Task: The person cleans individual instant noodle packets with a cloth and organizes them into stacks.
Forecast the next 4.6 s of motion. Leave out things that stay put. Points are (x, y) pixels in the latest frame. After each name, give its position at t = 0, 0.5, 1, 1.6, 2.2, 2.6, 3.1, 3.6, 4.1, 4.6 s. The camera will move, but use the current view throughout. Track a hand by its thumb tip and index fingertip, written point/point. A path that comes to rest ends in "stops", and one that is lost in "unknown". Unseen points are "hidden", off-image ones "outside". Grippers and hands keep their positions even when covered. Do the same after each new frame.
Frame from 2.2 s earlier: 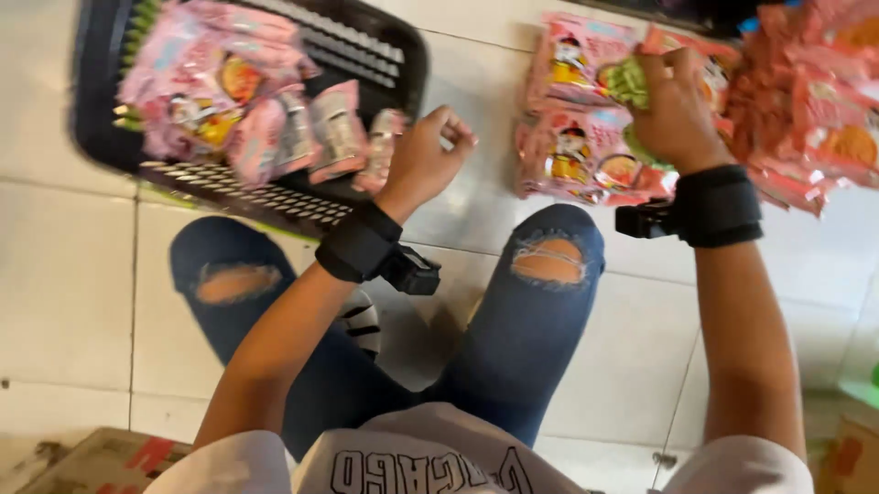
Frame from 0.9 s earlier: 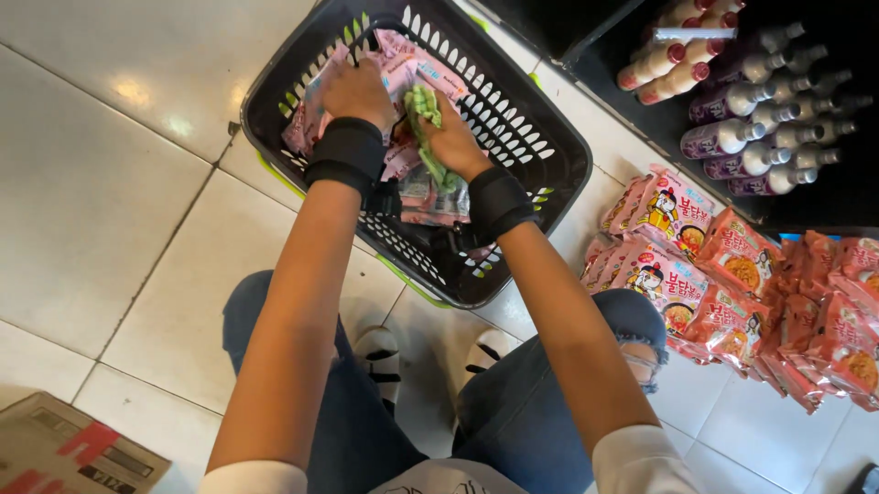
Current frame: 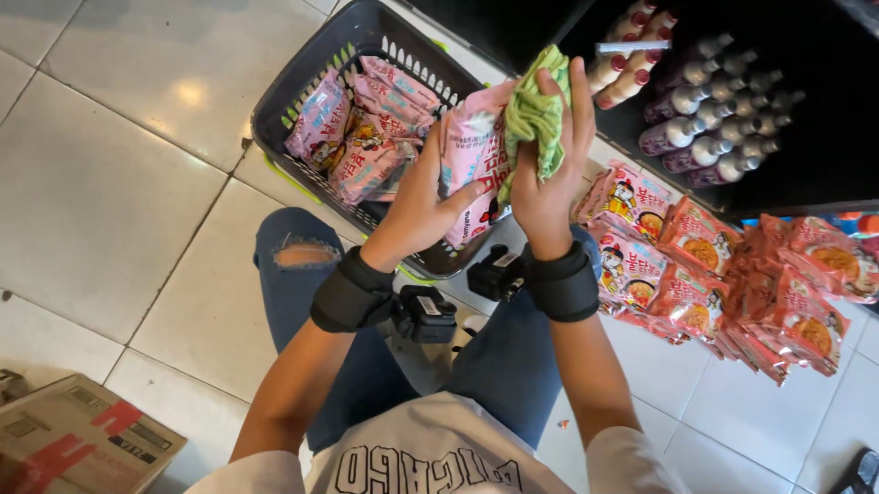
green striped cloth: (537, 113) (498, 186) (462, 221) (618, 281) (659, 327) (620, 276) (649, 289) (675, 303) (660, 303) (635, 310)
pink instant noodle packet: (477, 158) (475, 205) (526, 184) (503, 274) (510, 305) (506, 320) (514, 320) (532, 312) (529, 305) (510, 301)
left hand: (479, 188)/(445, 112) (469, 237)/(449, 179) (464, 246)/(452, 202) (484, 280)/(487, 235) (486, 298)/(505, 261) (501, 311)/(507, 284) (503, 305)/(509, 285) (459, 291)/(464, 257) (454, 264)/(454, 262) (433, 250)/(438, 259)
right hand: (529, 139)/(540, 77) (487, 204)/(498, 164) (447, 246)/(463, 202) (573, 297)/(575, 270) (620, 333)/(623, 303) (575, 306)/(590, 261) (603, 305)/(591, 283) (631, 317)/(645, 279) (617, 311)/(630, 275) (592, 312)/(599, 282)

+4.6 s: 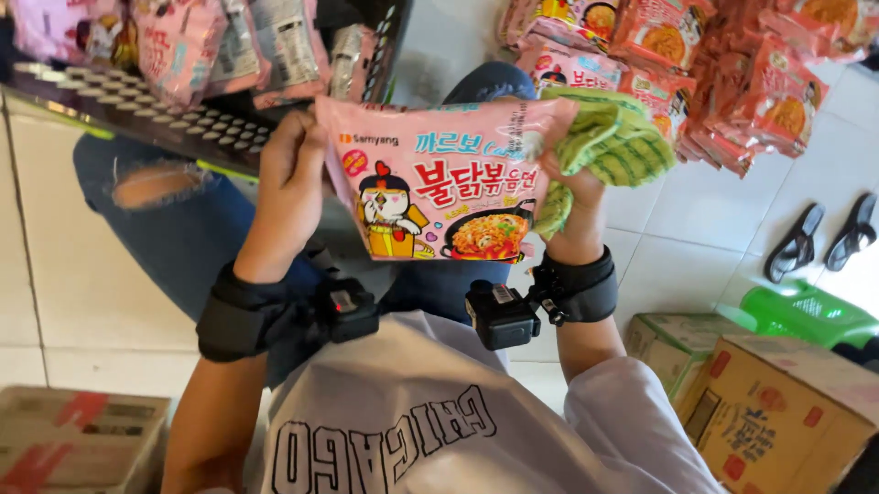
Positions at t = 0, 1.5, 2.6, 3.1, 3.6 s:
green striped cloth: (607, 140) (696, 131) (619, 101) outside outside
black shopping basket with green handles: (206, 69) (206, 69) (206, 69) outside outside
pink instant noodle packet: (442, 178) (549, 74) (473, 24) outside outside
left hand: (323, 131)/(336, 140) (498, 112)/(511, 37) outside (376, 45)/(360, 32) outside
right hand: (553, 158)/(558, 113) (649, 138)/(682, 114) (574, 127)/(599, 65) outside outside

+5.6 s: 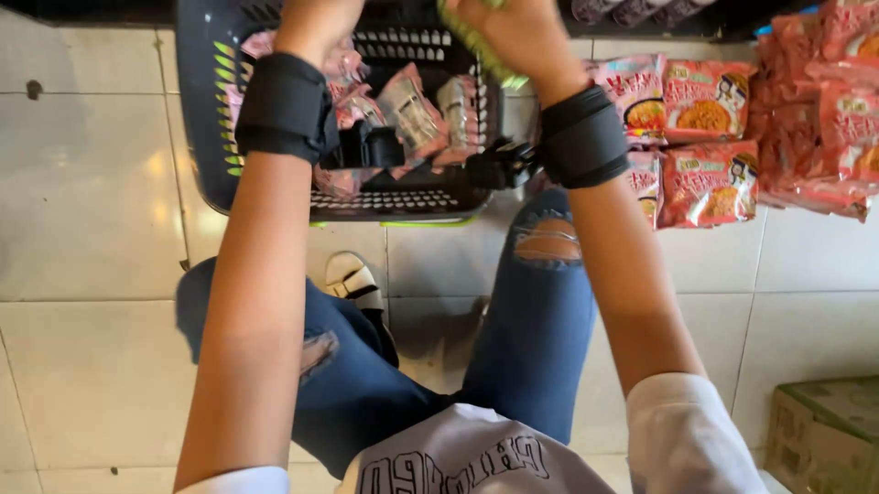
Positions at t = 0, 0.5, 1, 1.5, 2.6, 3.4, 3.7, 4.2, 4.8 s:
green striped cloth: (474, 34) (431, 55) (417, 31) (475, 93) (414, 90) (552, 62) (548, 98) (540, 125) (584, 101)
pink instant noodle packet: (411, 117) (411, 117) (402, 73) (393, 19) (446, 103) (421, 98) (433, 100) (446, 109) (468, 98)
left hand: (368, 6)/(360, 10) (376, 18)/(360, 6) outside/(403, 17) (382, 51)/(379, 7) (426, 142)/(415, 58) (399, 146)/(371, 27) (402, 96)/(397, 75) (412, 103)/(401, 47) (443, 112)/(433, 77)
right hand: (445, 13)/outside (420, 52)/(422, 37) (418, 46)/(436, 15) (454, 105)/(454, 69) (416, 90)/(414, 30) (548, 44)/(518, 24) (554, 77)/(490, 63) (551, 106)/(473, 94) (545, 115)/(549, 82)

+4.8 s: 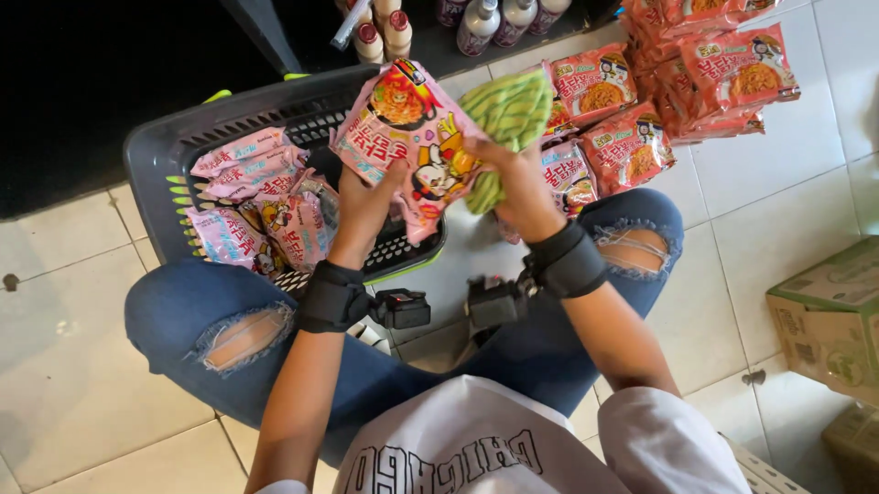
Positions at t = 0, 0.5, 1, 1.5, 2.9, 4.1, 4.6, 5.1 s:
green striped cloth: (508, 121) (552, 52) (580, 109) (548, 148) (336, 219) stops
pink instant noodle packet: (409, 144) (476, 108) (512, 175) (508, 189) (523, 208) (495, 233) (486, 240) (465, 258)
stack of pink noodle packets: (563, 178) (563, 178) (563, 178) (563, 178) (563, 178) (488, 239) (481, 246) (462, 265)
left hand: (396, 162)/(381, 138) (446, 124)/(421, 100) (505, 165)/(486, 106) (532, 166)/(529, 146) (511, 228)/(488, 221) (463, 243)/(476, 241) (452, 255)/(458, 254) (430, 267)/(443, 263)
right hand: (475, 140)/(471, 114) (532, 99)/(521, 53) (567, 131)/(563, 100) (545, 175)/(555, 129) unknown

